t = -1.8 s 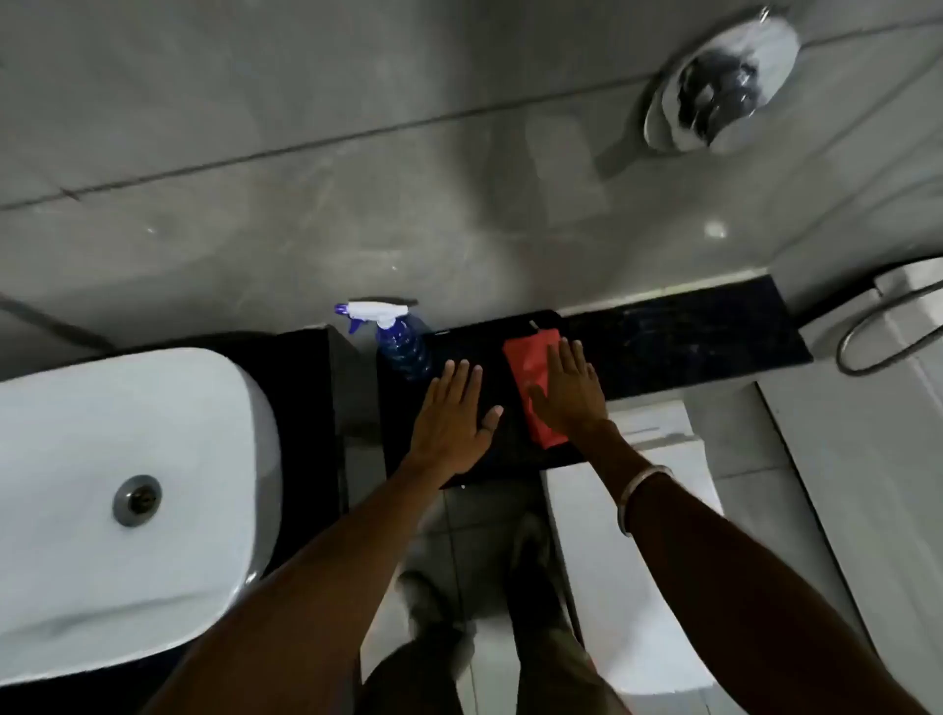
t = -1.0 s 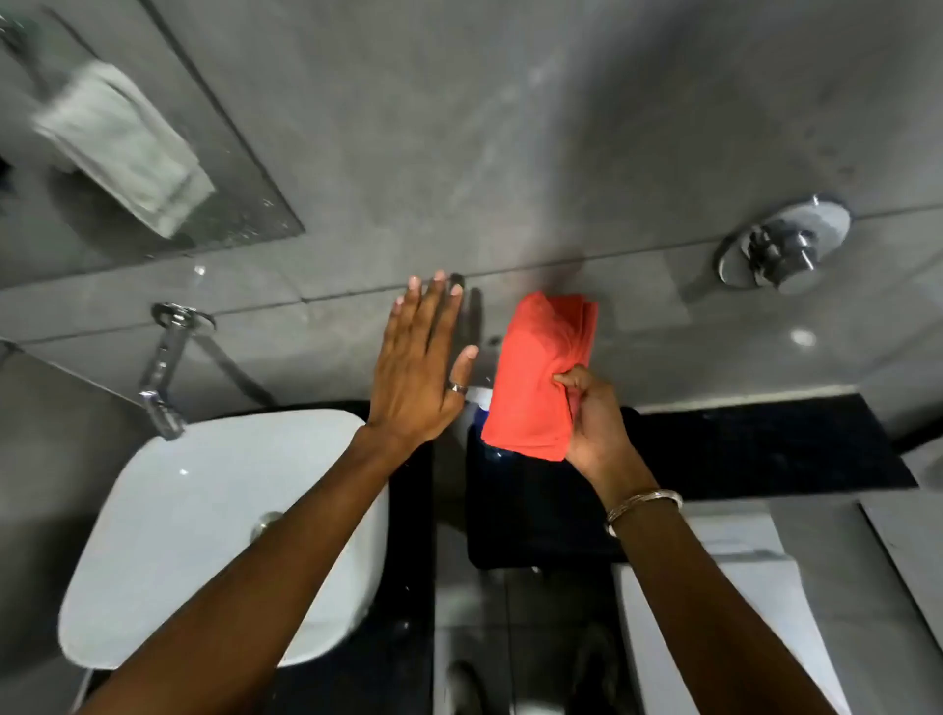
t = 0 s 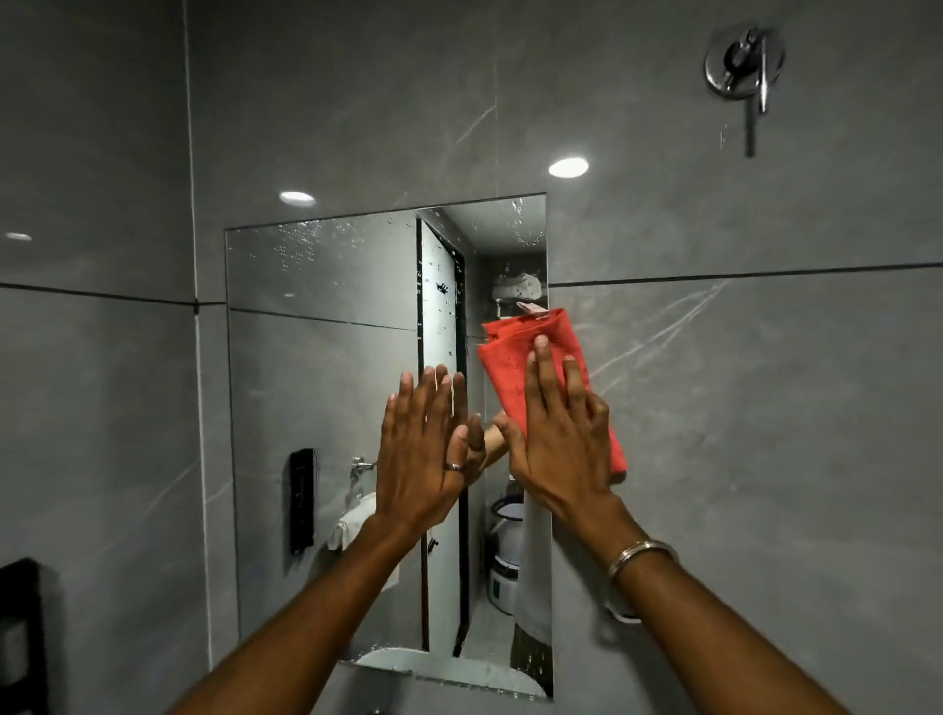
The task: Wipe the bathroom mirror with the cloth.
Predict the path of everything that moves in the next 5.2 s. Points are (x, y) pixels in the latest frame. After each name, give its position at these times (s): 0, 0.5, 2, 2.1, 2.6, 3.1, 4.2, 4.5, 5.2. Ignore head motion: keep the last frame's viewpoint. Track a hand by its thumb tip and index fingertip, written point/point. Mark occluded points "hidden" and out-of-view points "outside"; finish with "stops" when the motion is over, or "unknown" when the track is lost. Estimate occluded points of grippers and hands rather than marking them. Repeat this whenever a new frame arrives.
red cloth: (551, 395) (532, 295) (505, 323) (500, 395) (517, 239) (506, 354) (516, 351) (504, 262) (524, 483)
left hand: (458, 426)/(442, 372) (458, 382)/(440, 335) (417, 397)/(393, 353) (416, 406)/(393, 362) (419, 400)/(397, 352) (488, 371)/(485, 324) (549, 340)/(512, 290) (529, 242)/(501, 194) (555, 468)/(524, 419)
right hand: (498, 416)/(540, 352) (493, 303)/(499, 243) (461, 347)/(463, 283) (461, 424)/(453, 365) (477, 237)/(491, 172) (493, 340)/(494, 294) (589, 347)/(607, 284) (589, 336)/(599, 276) (580, 373)/(595, 313)

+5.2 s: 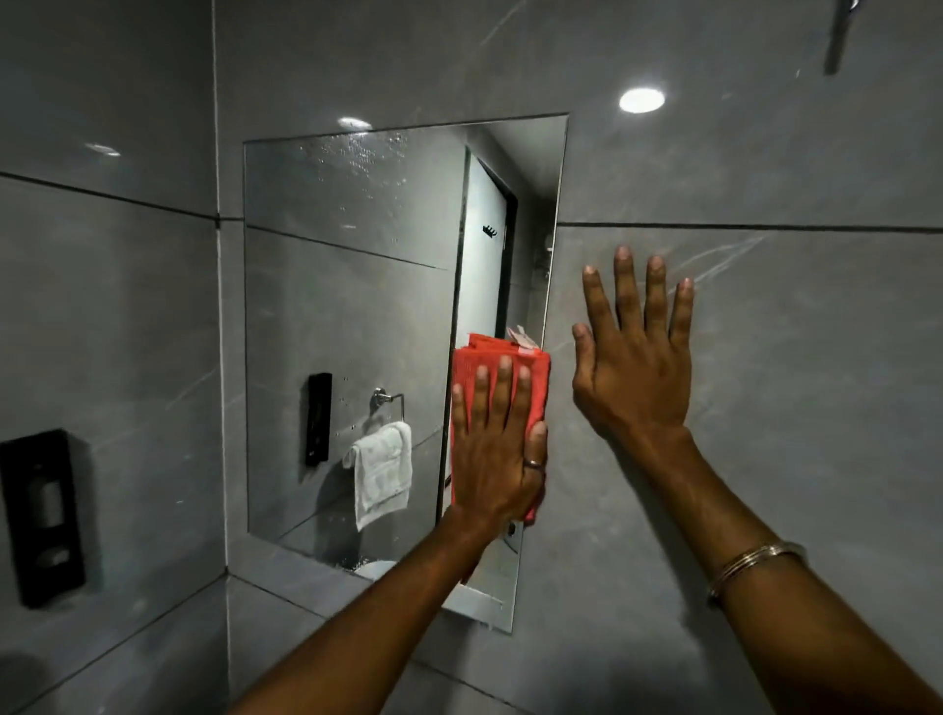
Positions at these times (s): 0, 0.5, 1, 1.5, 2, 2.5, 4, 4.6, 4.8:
red cloth: (498, 429) (488, 438) (487, 593) (496, 365) (467, 168) (367, 193) (341, 195) (314, 225) (298, 196)
left hand: (537, 420)/(513, 366) (517, 434)/(492, 390) (521, 605)/(507, 553) (530, 344)/(507, 293) (500, 148)/(486, 88) (406, 184)/(380, 126) (356, 177)/(336, 124) (333, 209)/(312, 162) (304, 179)/(284, 130)
right hand: (578, 324)/(604, 258) (583, 427)/(599, 372) (583, 435)/(598, 380) (584, 429)/(596, 371) (553, 210)/(585, 147) (525, 244)/(574, 168) (374, 107)/(350, 95) stops

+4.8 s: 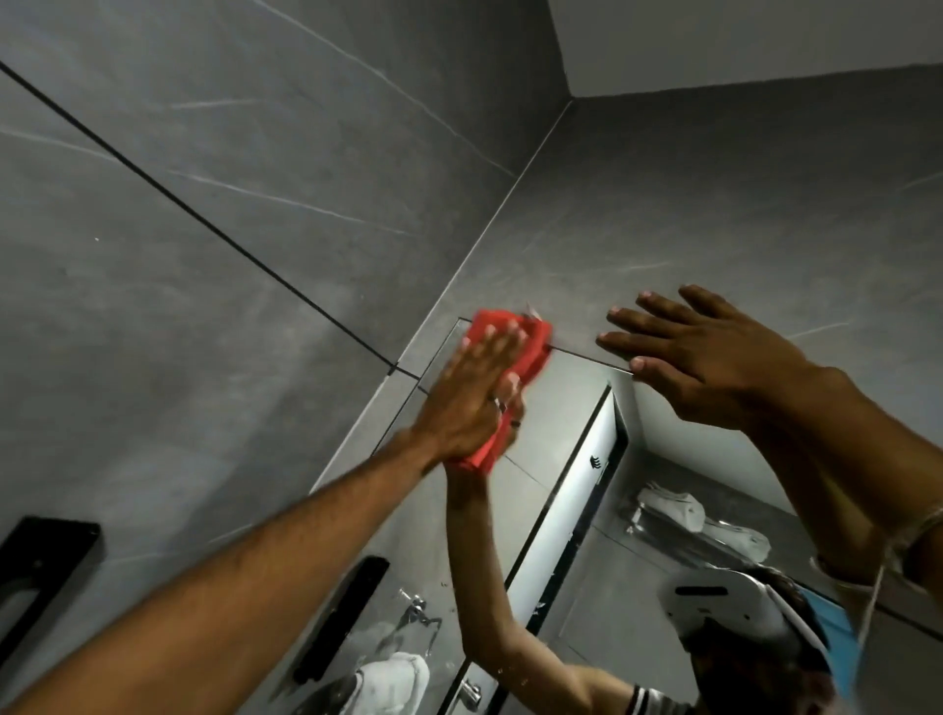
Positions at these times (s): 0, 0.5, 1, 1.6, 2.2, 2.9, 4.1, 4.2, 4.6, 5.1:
red cloth: (491, 388) (461, 412) (460, 368) (313, 599) (360, 592) outside outside outside outside outside
left hand: (506, 375)/(514, 328) (483, 395)/(467, 347) (475, 354)/(471, 312) (335, 590)/(330, 532) (389, 590)/(383, 520) outside outside outside outside outside
right hand: (636, 354)/(602, 326) (626, 351)/(597, 320) (624, 350)/(597, 317) (539, 625)/(540, 533) outside/(667, 656) outside outside outside outside outside

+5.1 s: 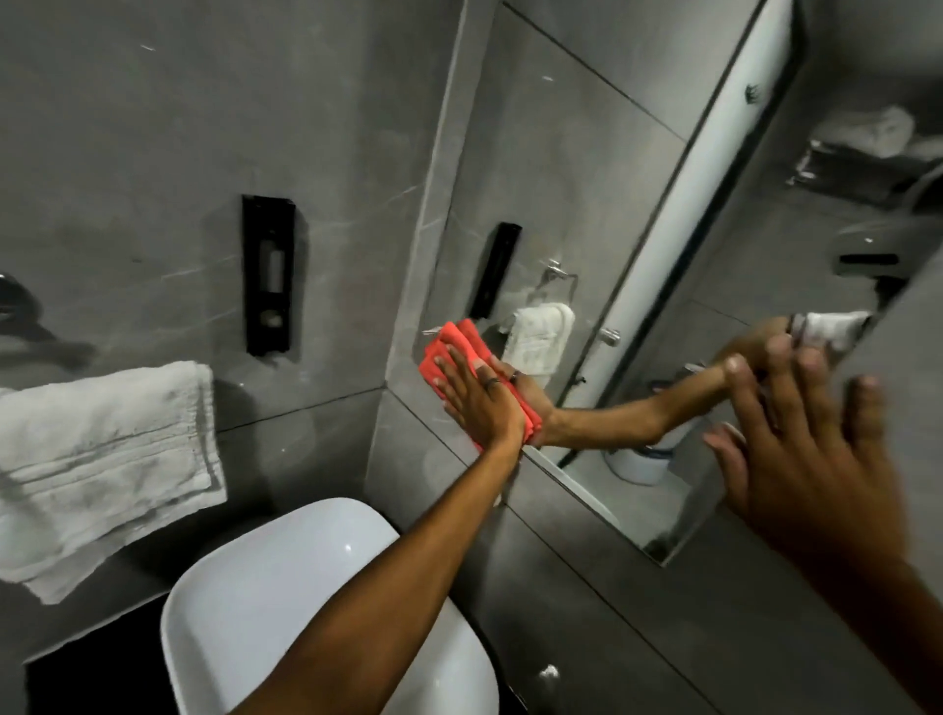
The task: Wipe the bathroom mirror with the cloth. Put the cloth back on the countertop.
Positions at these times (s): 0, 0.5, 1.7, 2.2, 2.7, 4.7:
red cloth: (480, 383) (456, 358) outside outside (506, 15) outside
left hand: (473, 360)/(442, 350) (450, 338)/(421, 325) outside outside outside outside
right hand: (722, 432)/(757, 358) (615, 364)/(630, 288) outside outside outside outside

